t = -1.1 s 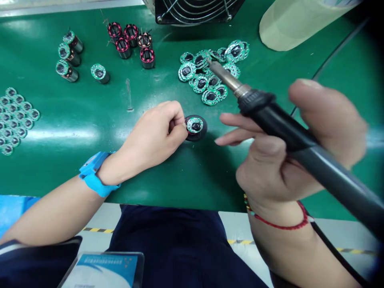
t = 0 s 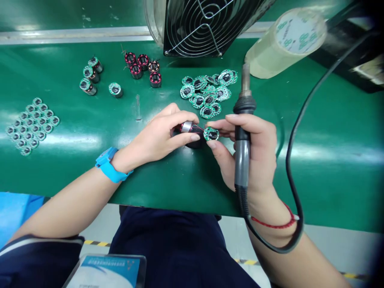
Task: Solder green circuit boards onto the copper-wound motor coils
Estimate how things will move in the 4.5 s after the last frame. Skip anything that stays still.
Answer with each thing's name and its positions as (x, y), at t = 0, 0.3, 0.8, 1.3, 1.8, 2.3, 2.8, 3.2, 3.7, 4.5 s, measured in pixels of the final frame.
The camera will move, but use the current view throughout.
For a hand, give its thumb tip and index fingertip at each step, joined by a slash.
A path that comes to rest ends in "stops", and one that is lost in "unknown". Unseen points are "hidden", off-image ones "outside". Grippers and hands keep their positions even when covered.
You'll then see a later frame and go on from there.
soldering iron: (243, 132) (235, 139) (218, 142) (238, 138) (232, 136) (223, 135) (248, 134) (219, 139) (235, 133) (215, 136)
round green circuit board: (211, 134) (203, 142) (189, 138) (152, 113) (118, 90) stops
copper-wound motor coil: (188, 127) (193, 134) (186, 142) (151, 116) (122, 95) stops
copper-wound motor coil: (155, 78) (155, 78) (155, 78) (155, 78) (171, 108) (203, 139) (217, 134) (198, 142) (206, 136) (197, 137)
left hand: (197, 138)/(198, 128) (194, 132)/(205, 126) (188, 137)/(192, 129) (139, 92)/(143, 75) (170, 116)/(170, 114) (201, 139)/(189, 145) (180, 115)/(175, 124) (192, 134)/(184, 146) (179, 113)/(175, 123) (167, 95)/(165, 108)
right hand: (206, 145)/(222, 119) (203, 152)/(209, 133) (191, 153)/(191, 132) (203, 154)/(217, 123) (200, 147)/(208, 121) (198, 149)/(203, 126) (205, 146)/(240, 112) (197, 150)/(193, 134) (199, 145)/(215, 122) (196, 143)/(197, 124)

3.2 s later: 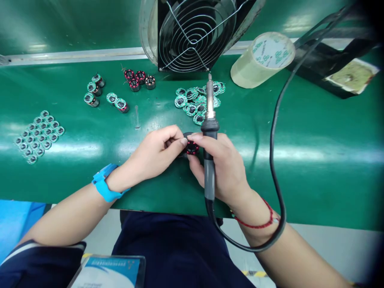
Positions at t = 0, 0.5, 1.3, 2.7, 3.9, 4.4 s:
soldering iron: (209, 144) (222, 138) (207, 141) (243, 119) (219, 134) (217, 148)
copper-wound motor coil: (192, 147) (198, 142) (192, 142) (198, 138) (189, 144) (190, 144)
round green circuit board: hidden hidden hidden (202, 126) (193, 141) (193, 141)
left hand: (186, 140)/(179, 151) (173, 122)/(170, 131) (162, 107)/(161, 117) (201, 121)/(190, 123) (180, 138)/(183, 141) (187, 137)/(188, 139)
right hand: (191, 154)/(186, 140) (193, 150)/(203, 129) (191, 148)/(191, 131) (197, 139)/(219, 101) (195, 150)/(201, 120) (197, 154)/(197, 133)

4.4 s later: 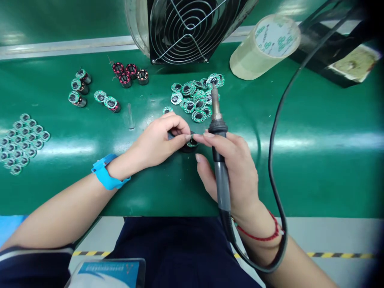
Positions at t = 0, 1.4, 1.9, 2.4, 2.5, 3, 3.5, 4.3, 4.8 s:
soldering iron: (219, 150) hidden hidden (258, 156) (233, 154) (212, 144) (206, 153) (266, 151) (260, 163)
left hand: (185, 136)/(187, 139) (180, 137)/(181, 143) (181, 137)/(181, 143) (181, 137)/(181, 143) (181, 137)/(181, 143) (180, 143)/(182, 144) (185, 141)/(182, 145) (178, 136)/(179, 143) (180, 136)/(179, 143)

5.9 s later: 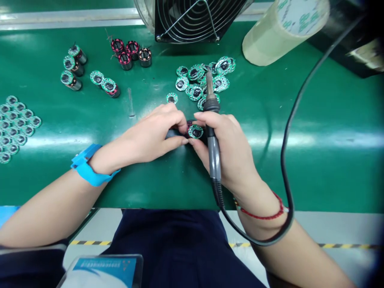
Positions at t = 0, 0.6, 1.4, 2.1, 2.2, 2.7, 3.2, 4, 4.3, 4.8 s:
soldering iron: (212, 132) (225, 140) (282, 154) (248, 140) (244, 139) (232, 133) (233, 132) (243, 130) (260, 136) (237, 142)
copper-wound motor coil: (190, 129) (200, 134) (197, 132) (196, 132) (196, 132) (193, 133) (183, 123) (186, 126) (202, 130) (202, 144)
round green circuit board: (196, 131) (203, 131) (200, 129) (200, 130) (199, 130) (211, 133) (214, 133) (224, 136) hidden (212, 144)
left hand: (181, 138)/(181, 137) (185, 129)/(187, 134) (182, 128)/(183, 137) (181, 129)/(184, 136) (180, 129)/(184, 136) (191, 140)/(200, 132) (188, 130)/(189, 126) (195, 137)/(195, 128) (204, 134)/(210, 124) (198, 132)/(214, 139)
right hand: (192, 138)/(192, 117) (204, 142)/(204, 118) (296, 154)/(256, 134) unknown

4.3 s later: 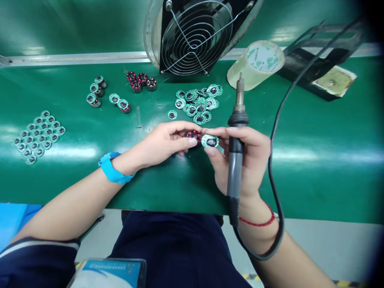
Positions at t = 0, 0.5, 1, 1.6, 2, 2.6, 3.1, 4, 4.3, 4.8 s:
soldering iron: (237, 142) (222, 147) (218, 146) (223, 145) (223, 143) (232, 150) (252, 153) (236, 155) (236, 153) (240, 151)
copper-wound motor coil: (194, 137) (195, 147) (162, 132) (134, 118) (127, 114) (115, 108) (103, 101) (115, 102) (117, 101) (117, 98)
round green circuit board: (210, 142) (199, 145) hidden hidden hidden hidden (99, 96) (114, 99) (114, 98) (114, 93)
motor coil with green board: (114, 99) (114, 99) (114, 99) (114, 100) (113, 100) (99, 90) stops
left hand: (199, 142)/(204, 135) (194, 141)/(207, 147) (155, 118)/(156, 118) (144, 122)/(142, 105) (137, 114)/(144, 101) (151, 118)/(150, 115) (158, 111)/(160, 109) (119, 106)/(122, 101) (119, 103)/(122, 100) (133, 97)/(134, 91)
right hand: (204, 151)/(226, 132) (194, 155)/(206, 136) (193, 156)/(204, 129) (198, 153)/(207, 129) (199, 153)/(208, 128) (210, 151)/(216, 129) (224, 155)/(234, 139) (206, 158)/(214, 139) (206, 157)/(214, 138) (208, 157)/(217, 137)

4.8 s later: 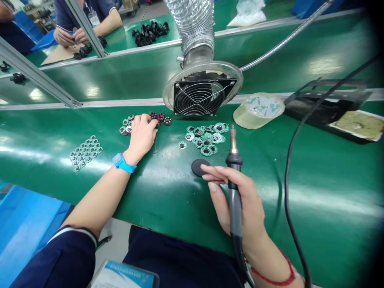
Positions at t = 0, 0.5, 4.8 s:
soldering iron: (235, 184) (223, 176) (259, 166)
copper-wound motor coil: (155, 122) (204, 171) (205, 165)
left hand: (155, 129)/(156, 124) (196, 172)/(200, 172) (158, 180)/(162, 182)
right hand: (209, 185)/(213, 169) (199, 178)/(204, 161) (239, 158)/(237, 142)

